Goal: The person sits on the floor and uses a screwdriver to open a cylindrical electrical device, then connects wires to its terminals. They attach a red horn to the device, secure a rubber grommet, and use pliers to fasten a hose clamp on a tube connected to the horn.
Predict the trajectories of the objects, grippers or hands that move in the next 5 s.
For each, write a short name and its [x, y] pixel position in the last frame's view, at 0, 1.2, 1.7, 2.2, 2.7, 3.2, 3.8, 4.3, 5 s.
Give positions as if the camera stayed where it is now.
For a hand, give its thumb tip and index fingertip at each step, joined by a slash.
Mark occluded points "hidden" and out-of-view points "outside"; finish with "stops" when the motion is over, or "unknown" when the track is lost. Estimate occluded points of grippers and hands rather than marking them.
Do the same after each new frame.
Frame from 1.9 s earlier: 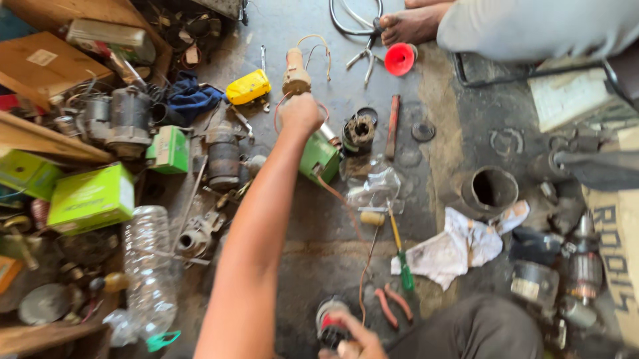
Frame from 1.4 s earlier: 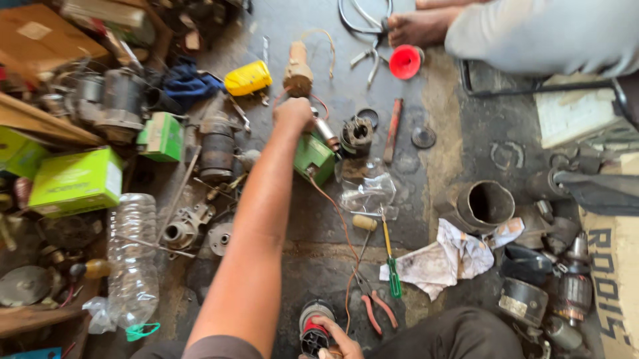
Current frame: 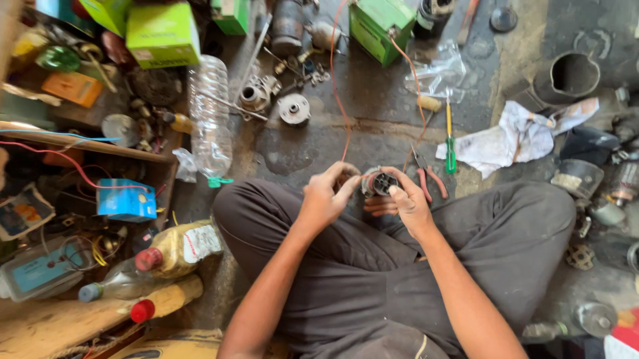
red and black cylindrical compressor: [379, 182] [380, 183] [382, 182] [382, 183] [384, 183] [383, 183] [384, 183] [381, 184] [393, 188]
red wire: [338, 98] [344, 109] [344, 108] [346, 112] [348, 112] [349, 113] [349, 113] [343, 104] [359, 111]
orange wire: [417, 100] [417, 100] [417, 100] [417, 100] [417, 100] [417, 100] [417, 100] [417, 100] [447, 113]
left hand: [358, 176]/[355, 173] [375, 184]/[373, 174] [376, 181]/[370, 179] [376, 183]/[369, 184] [377, 184]/[371, 184] [376, 184]/[370, 185] [378, 185]/[371, 184] [375, 185]/[369, 184] [381, 205]/[387, 165]

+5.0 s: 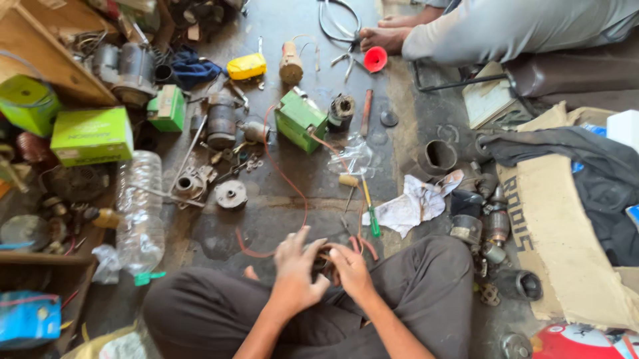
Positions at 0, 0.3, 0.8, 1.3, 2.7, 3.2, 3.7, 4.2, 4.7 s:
red and black cylindrical compressor: [326, 261] [315, 259] [319, 265] [324, 284] [331, 287] [337, 287] [341, 268] [336, 256] [338, 260]
orange wire: [357, 194] [351, 212] [346, 191] [343, 209] [336, 198] [340, 201] [340, 192] [346, 184] [338, 189]
left hand: [318, 278]/[318, 240] [324, 269]/[310, 242] [334, 280]/[324, 252] [338, 299]/[332, 270] [341, 302]/[334, 270] [347, 300]/[335, 267] [357, 283]/[338, 252] [352, 269]/[334, 238] [353, 273]/[334, 245]
right hand: [331, 255]/[321, 250] [334, 254]/[330, 249] [337, 266]/[337, 259] [336, 282]/[340, 274] [343, 282]/[347, 280] [351, 277]/[351, 273] [356, 257]/[355, 253] [351, 246]/[354, 240] [352, 252]/[352, 247]

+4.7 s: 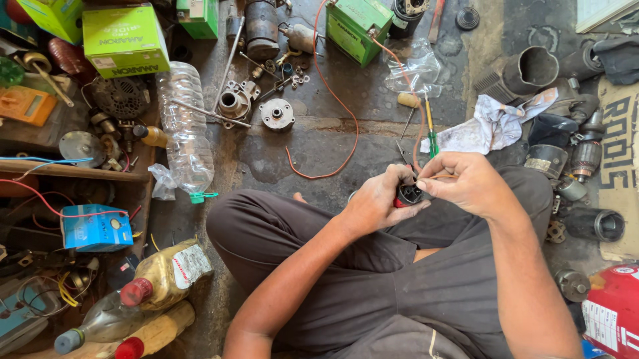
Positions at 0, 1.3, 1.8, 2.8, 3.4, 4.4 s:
red and black cylindrical compressor: [408, 192] [408, 195] [408, 195] [364, 170] [364, 177] [361, 185]
red wire: [353, 119] [353, 119] [353, 119] [346, 110] [378, 110] [386, 108]
orange wire: [418, 108] [437, 100] [433, 103] [418, 113] [421, 112] [440, 112]
left hand: [425, 208]/[406, 175] [423, 210]/[404, 177] [426, 216]/[405, 179] [383, 193]/[359, 158] [387, 197]/[357, 169] [402, 198]/[395, 175]
right hand: [423, 184]/[422, 177] [420, 193]/[425, 182] [420, 196]/[421, 186] [324, 175]/[319, 155] [374, 225]/[375, 212] [417, 183]/[416, 177]

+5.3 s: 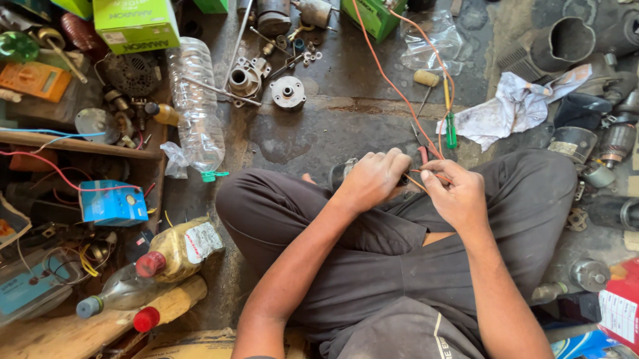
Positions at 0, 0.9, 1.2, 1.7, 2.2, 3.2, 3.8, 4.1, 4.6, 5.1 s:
red and black cylindrical compressor: [367, 175] [366, 176] [366, 176] [364, 150] [347, 159] [344, 131] [335, 155] [351, 155] [345, 138] [345, 138]
red wire: [397, 92] [395, 91] [395, 91] [410, 85] [398, 63] stops
orange wire: [451, 95] [450, 93] [451, 91] [417, 156] [412, 43] stops
red twin-trumpet horn: hidden hidden hidden outside outside outside outside outside [376, 126] [310, 117]
left hand: [411, 188]/[403, 164] [412, 190]/[404, 165] [413, 191]/[403, 166] [403, 150]/[378, 131] [368, 118]/[333, 104] [358, 103]/[333, 78] [348, 127]/[323, 106] [355, 111]/[330, 91] [388, 114]/[391, 106] [334, 94]/[343, 99]
right hand: [427, 172]/[426, 169] [422, 176]/[423, 169] [429, 170]/[430, 165] [502, 144]/[525, 132] [479, 140]/[519, 126] outside outside outside [396, 142]/[389, 120] outside

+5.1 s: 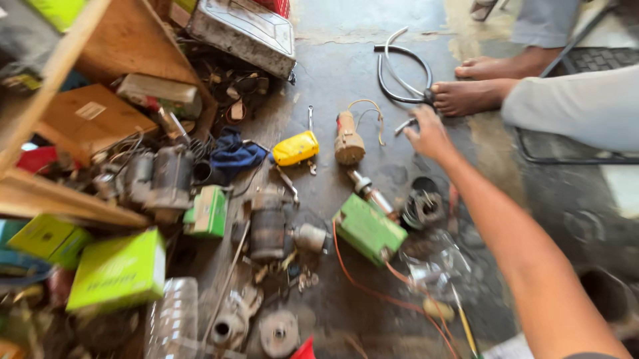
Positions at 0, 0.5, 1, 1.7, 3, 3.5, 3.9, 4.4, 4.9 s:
red twin-trumpet horn: [305, 350] hidden hidden outside outside outside outside outside outside
black and clear hoses with connector: [405, 80] [392, 58] [420, 67] [448, 351] outside stops
right hand: [406, 131]/[413, 112] [395, 90]/[408, 70] [435, 93]/[437, 86] outside/[454, 344] outside outside outside [473, 213]/[480, 198] [475, 197]/[487, 180]

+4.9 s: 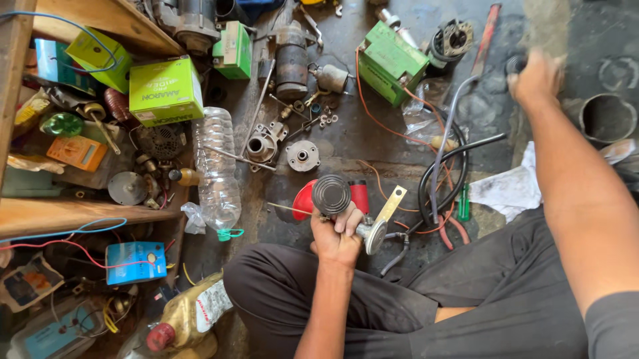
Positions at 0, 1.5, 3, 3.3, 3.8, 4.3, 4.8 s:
red twin-trumpet horn: [327, 204] [351, 232] [332, 188] [350, 183] [342, 204] [346, 222] [359, 225]
round black cap: [516, 66] [408, 288] hidden [440, 231] [404, 266] [414, 277] [431, 297]
left hand: [324, 194]/[326, 209] [344, 214]/[363, 228] [309, 167]/[327, 190] [333, 156]/[350, 182] [329, 182]/[351, 204] [341, 197]/[361, 208] [348, 204]/[370, 218]
right hand: [508, 79]/[526, 61] [418, 291]/[419, 266] [434, 247]/[442, 218] [442, 227]/[447, 219] [405, 280]/[420, 232] [401, 271]/[422, 252] [411, 266]/[426, 271]

